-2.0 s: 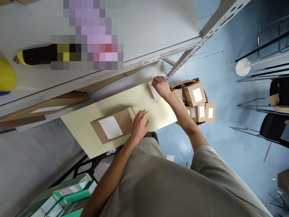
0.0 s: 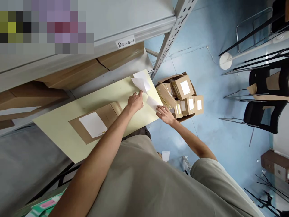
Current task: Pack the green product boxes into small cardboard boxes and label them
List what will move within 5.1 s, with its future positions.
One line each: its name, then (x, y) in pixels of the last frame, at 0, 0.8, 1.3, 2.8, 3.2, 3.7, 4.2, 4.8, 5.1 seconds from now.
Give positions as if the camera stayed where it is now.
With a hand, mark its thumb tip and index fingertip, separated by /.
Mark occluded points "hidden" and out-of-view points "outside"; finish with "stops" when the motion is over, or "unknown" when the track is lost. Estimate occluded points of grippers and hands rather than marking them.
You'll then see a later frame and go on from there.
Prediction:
white label with yellow mark: (153, 104) (120, 131) (56, 153) (20, 186) (20, 177) (29, 179) (21, 188) (50, 169) (65, 159)
left hand: (141, 102)/(141, 91) (113, 134)/(117, 133) (45, 163)/(64, 161) (14, 192)/(31, 181) (34, 184)/(41, 179) unknown
right hand: (158, 112)/(156, 115) (120, 122)/(133, 121) (36, 179)/(67, 154) outside/(51, 184) (19, 189)/(41, 179) (18, 188)/(49, 173) (10, 199)/(48, 180) (46, 176)/(71, 164) (61, 164)/(82, 155)

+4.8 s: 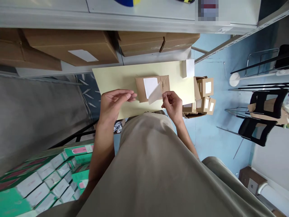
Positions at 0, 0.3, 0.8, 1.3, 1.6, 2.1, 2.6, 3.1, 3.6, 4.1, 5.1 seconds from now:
white label with yellow mark: (156, 93) (165, 90) (165, 86) (159, 89) (160, 90) (166, 86) (156, 101) (156, 98) (155, 96) (152, 88) (151, 88)
left hand: (131, 94)/(131, 93) (145, 95)/(145, 94) (163, 89)/(156, 90) (155, 94)/(149, 95) (157, 95)/(151, 96) (155, 98)/(146, 93) (152, 94)/(148, 95) (149, 94)/(146, 96) (150, 96)/(148, 96) (147, 88)/(146, 88) (146, 88)/(145, 88)
right hand: (163, 93)/(163, 98) (171, 90)/(169, 94) (161, 99)/(159, 101) (166, 93)/(163, 96) (164, 93)/(163, 97) (172, 88)/(171, 94) (163, 104)/(161, 107) (162, 99)/(163, 102) (160, 96)/(162, 98) (157, 87)/(161, 89) unknown

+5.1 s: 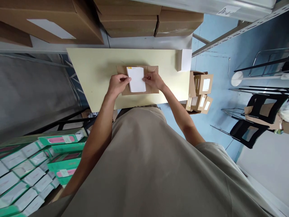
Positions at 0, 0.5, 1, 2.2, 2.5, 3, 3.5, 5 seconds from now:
left hand: (130, 79)/(130, 79) (130, 78)/(129, 79) (130, 79)/(130, 79) (131, 80)/(131, 80) (130, 79)/(131, 81) (130, 79)/(131, 81) (131, 79)/(130, 81) (127, 72)/(121, 67)

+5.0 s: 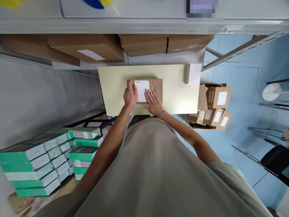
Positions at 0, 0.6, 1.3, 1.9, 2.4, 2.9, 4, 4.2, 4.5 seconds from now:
small brown cardboard box with white label: (145, 91) (144, 91) (143, 92) (139, 98) (139, 98) (147, 98) (226, 125) (217, 120) (218, 120)
white label with yellow mark: (142, 90) (142, 89) (142, 89) (141, 88) (141, 92) (145, 92) (232, 125) (221, 120) (226, 122)
left hand: (135, 85)/(132, 80) (134, 87)/(134, 80) (135, 90)/(134, 78) (138, 104)/(140, 96) (134, 111)/(133, 101) (135, 101)/(134, 95) (231, 122)/(226, 115) unknown
right hand: (142, 104)/(143, 92) (139, 110)/(137, 98) (135, 108)/(136, 96) (143, 92)/(148, 82) (151, 106)/(153, 97) (159, 104)/(164, 98) (222, 135)/(217, 133) (215, 129)/(211, 127) (217, 119)/(213, 118)

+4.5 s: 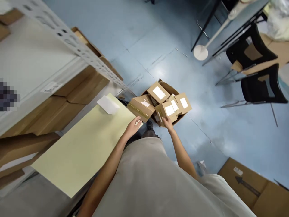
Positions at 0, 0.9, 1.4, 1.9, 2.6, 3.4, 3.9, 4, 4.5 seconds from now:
small brown cardboard box with white label: (166, 112) (162, 117) stops
white label with yellow mark: (169, 110) hidden hidden hidden hidden hidden hidden hidden (154, 124)
green product box with pink picture: hidden hidden outside outside outside outside (39, 216) (41, 202) (50, 180)
left hand: (142, 120)/(141, 117) (44, 203)/(56, 183) outside outside outside outside outside outside outside/(1, 190)
right hand: (160, 115)/(162, 114) outside outside outside outside outside (61, 205)/(44, 196) (64, 193)/(52, 184) (53, 188)/(68, 180)

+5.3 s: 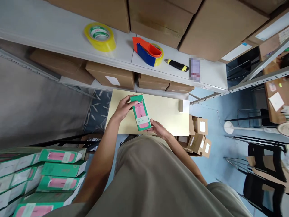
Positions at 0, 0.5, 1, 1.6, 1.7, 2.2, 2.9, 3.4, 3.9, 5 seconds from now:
green product box with pink picture: (141, 113) (129, 110) (125, 115) (125, 110) (125, 110) (124, 113) (123, 111) (123, 112) (121, 110) (125, 114)
left hand: (139, 103)/(137, 98) (119, 95)/(119, 90) (113, 105)/(118, 100) (121, 103)/(117, 95) (121, 102)/(116, 94) (113, 103)/(119, 96) (120, 105)/(116, 96) (110, 104)/(118, 102) (110, 103)/(114, 97) (116, 97)/(120, 98)
right hand: (149, 119)/(143, 122) (124, 124)/(133, 112) (128, 125)/(123, 130) (115, 128)/(132, 112) (117, 125)/(133, 110) (129, 121)/(124, 125) (114, 126)/(128, 112) (125, 124)/(121, 122) (116, 131)/(122, 118) (130, 122)/(122, 125)

